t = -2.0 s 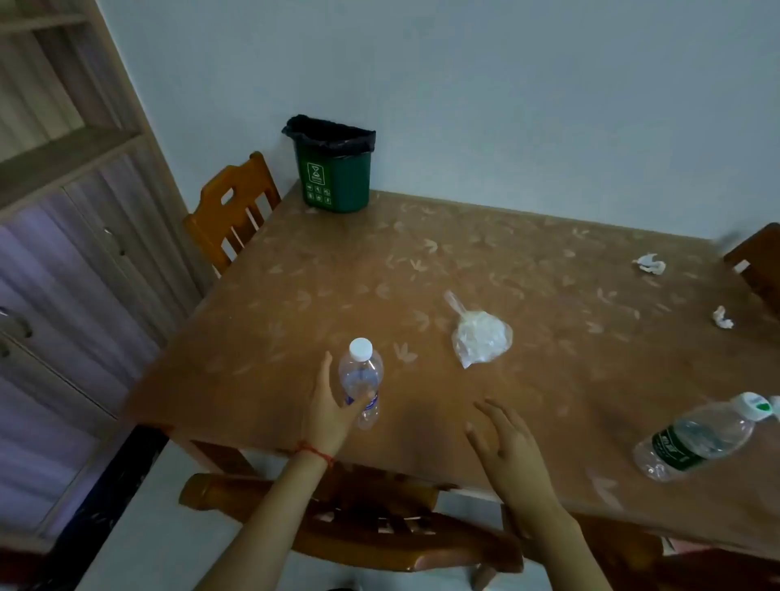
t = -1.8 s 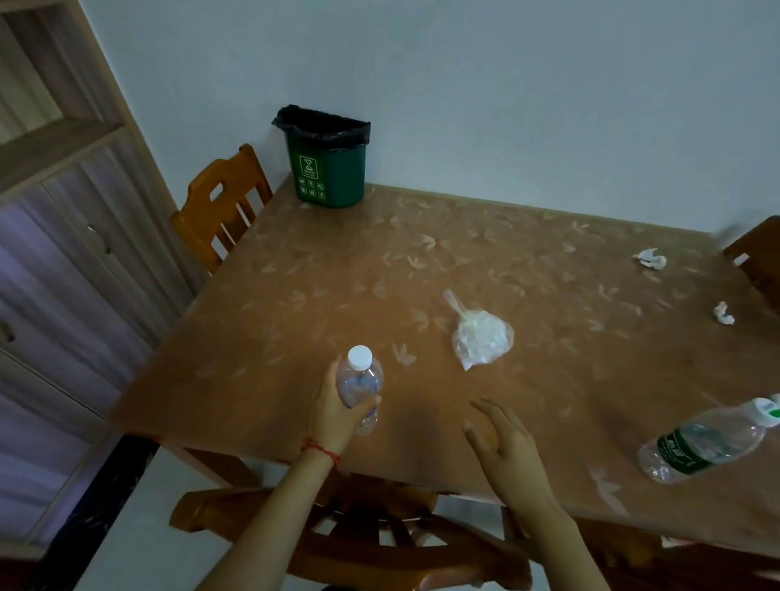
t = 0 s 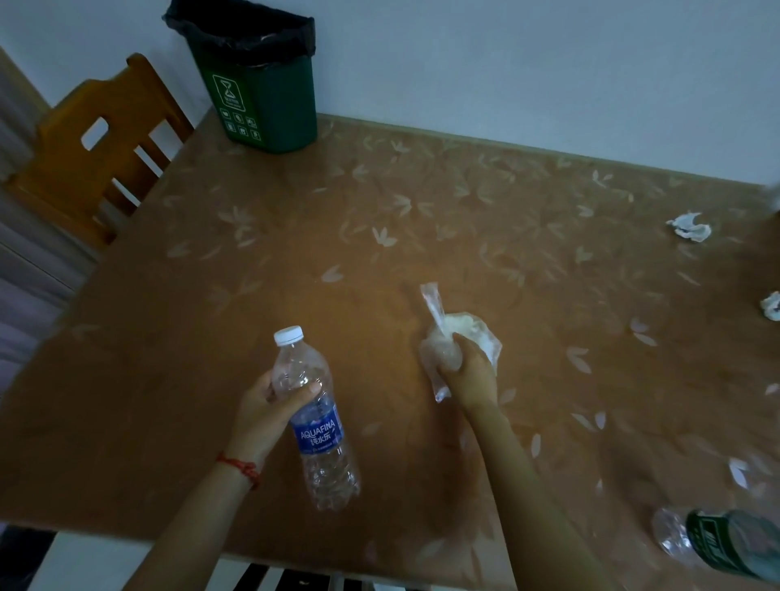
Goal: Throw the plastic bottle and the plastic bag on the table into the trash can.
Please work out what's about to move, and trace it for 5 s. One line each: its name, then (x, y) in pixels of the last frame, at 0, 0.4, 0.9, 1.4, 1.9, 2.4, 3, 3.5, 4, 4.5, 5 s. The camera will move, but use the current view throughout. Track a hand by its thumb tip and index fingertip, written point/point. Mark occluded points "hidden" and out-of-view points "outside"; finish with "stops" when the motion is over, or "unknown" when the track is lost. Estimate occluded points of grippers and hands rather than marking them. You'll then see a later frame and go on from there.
clear plastic bottle with blue label: (316, 420) (304, 427) (263, 434) (172, 457) outside outside outside outside outside outside outside
knotted white plastic bag: (459, 347) (424, 349) (383, 354) (288, 393) outside outside outside hidden outside outside outside
left hand: (320, 385)/(311, 366) (306, 389)/(296, 371) (250, 405)/(237, 393) (86, 456)/(78, 433) outside unknown
right hand: (443, 356)/(455, 332) (426, 352)/(430, 352) (390, 350)/(394, 346) (305, 381)/(308, 383) outside outside outside outside outside outside outside

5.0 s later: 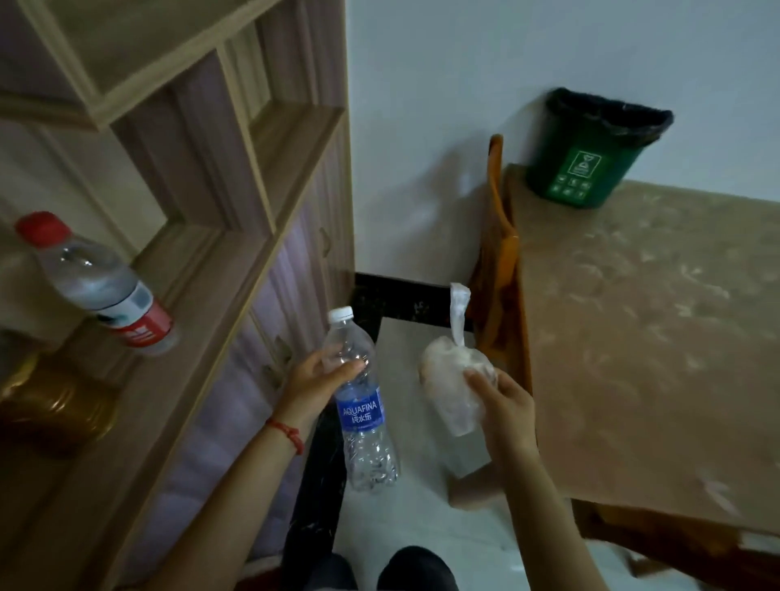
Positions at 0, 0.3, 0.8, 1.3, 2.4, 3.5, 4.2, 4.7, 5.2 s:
clear plastic bottle with blue label: (360, 402) (373, 348) (407, 226) (413, 156) (477, 112) (523, 129) (527, 127) (552, 91) (592, 61)
knotted white plastic bag: (455, 377) (461, 332) (471, 216) (464, 157) (532, 113) (615, 69) hidden hidden hidden
left hand: (361, 362)/(355, 350) (377, 312)/(367, 305) (412, 207)/(402, 205) (416, 137)/(410, 144) (484, 95)/(486, 91) (539, 93)/(540, 103) (542, 93)/(544, 101) (565, 47)/(567, 65) (599, 25)/(586, 37)
right hand: (466, 373)/(463, 373) (472, 329)/(468, 327) (479, 213)/(477, 210) (471, 151)/(468, 153) (541, 109)/(539, 110) (627, 60)/(626, 63) (596, 99)/(618, 101) (557, 157)/(572, 168) (553, 164)/(570, 167)

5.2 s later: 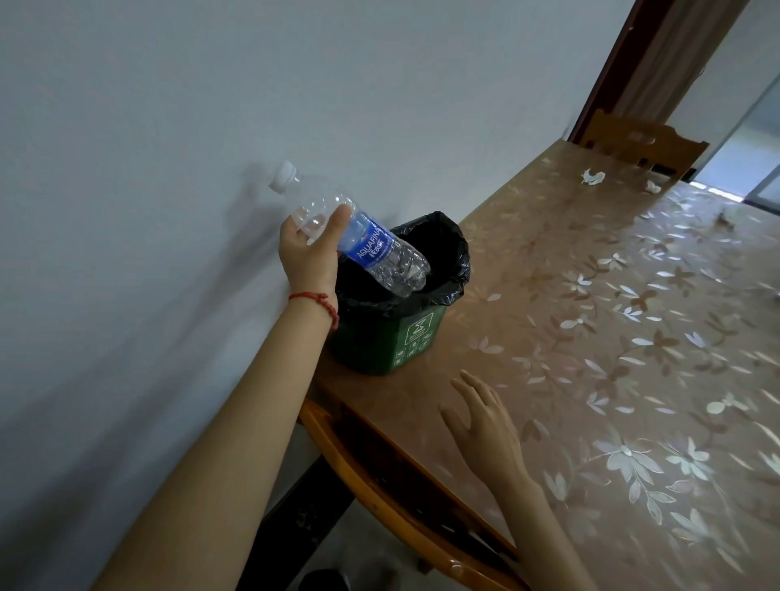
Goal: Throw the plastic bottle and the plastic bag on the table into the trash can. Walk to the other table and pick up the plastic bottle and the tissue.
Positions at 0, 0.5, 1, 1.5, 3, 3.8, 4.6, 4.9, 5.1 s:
clear plastic bottle with blue label: (356, 234) (356, 274) (411, 283) (411, 283) hidden hidden hidden hidden hidden
left hand: (350, 203)/(318, 206) (351, 250)/(308, 242) (360, 359)/(345, 334) (404, 418)/(396, 374) outside outside unknown
right hand: (439, 403)/(449, 377) (434, 405)/(443, 379) (427, 411)/(438, 384) (466, 439)/(485, 416) outside unknown

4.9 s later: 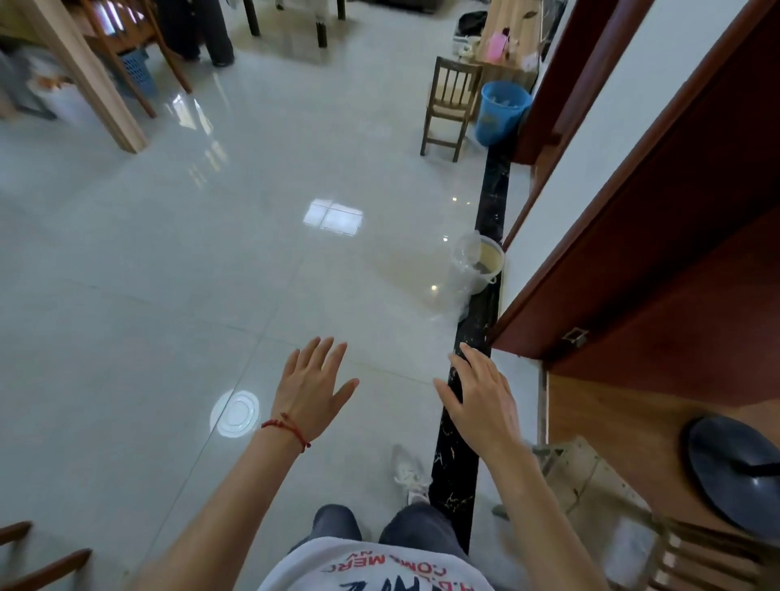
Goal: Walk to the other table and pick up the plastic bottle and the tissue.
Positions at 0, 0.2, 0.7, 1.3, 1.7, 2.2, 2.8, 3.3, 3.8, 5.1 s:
left hand: (355, 363)/(334, 362) (347, 336)/(324, 335) (267, 328)/(252, 349) (128, 377)/(115, 408) outside outside outside outside outside outside
right hand: (438, 375)/(451, 347) (423, 328)/(432, 309) (334, 287)/(339, 280) (189, 301)/(189, 291) (52, 269)/(66, 261) outside outside outside outside outside

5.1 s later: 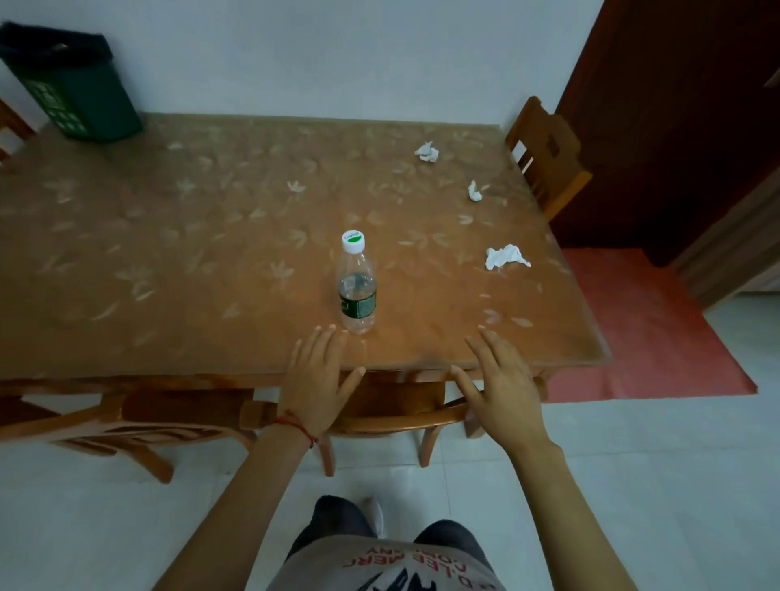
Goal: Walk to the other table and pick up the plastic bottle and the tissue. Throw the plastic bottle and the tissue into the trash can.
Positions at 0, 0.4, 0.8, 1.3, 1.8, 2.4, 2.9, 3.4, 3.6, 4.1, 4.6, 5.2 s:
clear plastic bottle with green label: (356, 285) (356, 285) (361, 286) (368, 287) (419, 289) (452, 277) (434, 287) (436, 284) (432, 282) (401, 283) (276, 350) outside
crumpled white tissue: (506, 256) (506, 256) (506, 256) (506, 256) (506, 256) (506, 256) (487, 265) (486, 260) (481, 258) (449, 255) (357, 280) (120, 507)
left hand: (366, 362)/(344, 334) (352, 349)/(312, 339) unknown
right hand: (453, 365)/(467, 336) (441, 330)/(454, 310) unknown

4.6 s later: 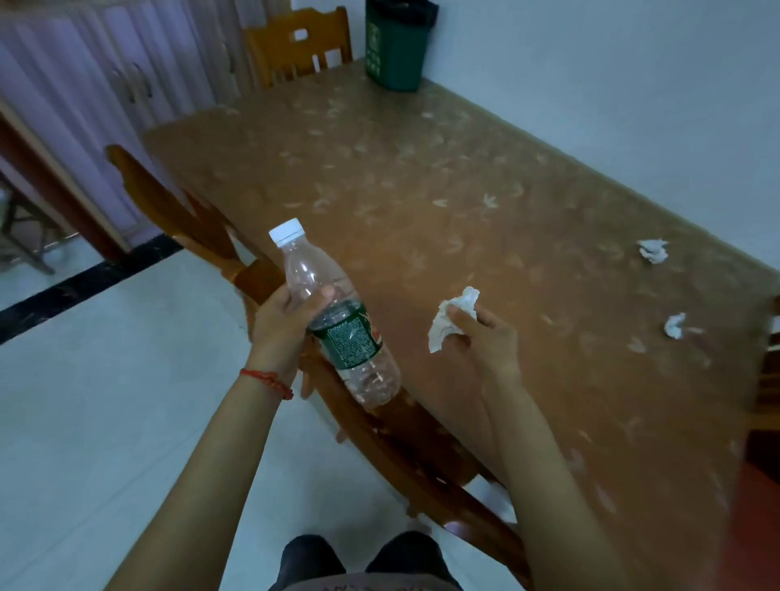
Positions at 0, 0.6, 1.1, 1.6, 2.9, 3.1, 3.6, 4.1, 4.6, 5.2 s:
clear plastic bottle with green label: (338, 319) (10, 427) outside outside outside outside outside (42, 34) (127, 13) outside
crumpled white tissue: (452, 318) (175, 335) (58, 317) (25, 229) outside outside (37, 47) (89, 64) (162, 26) outside
left hand: (335, 287)/(329, 280) outside outside outside outside outside outside (38, 6)/(74, 35) outside/(150, 13) outside
right hand: (447, 308)/(443, 314) (157, 330)/(164, 320) (41, 313)/(37, 309) (13, 223)/(8, 215) outside outside (35, 41)/(37, 39) (85, 54)/(93, 61) (163, 22)/(160, 19) outside

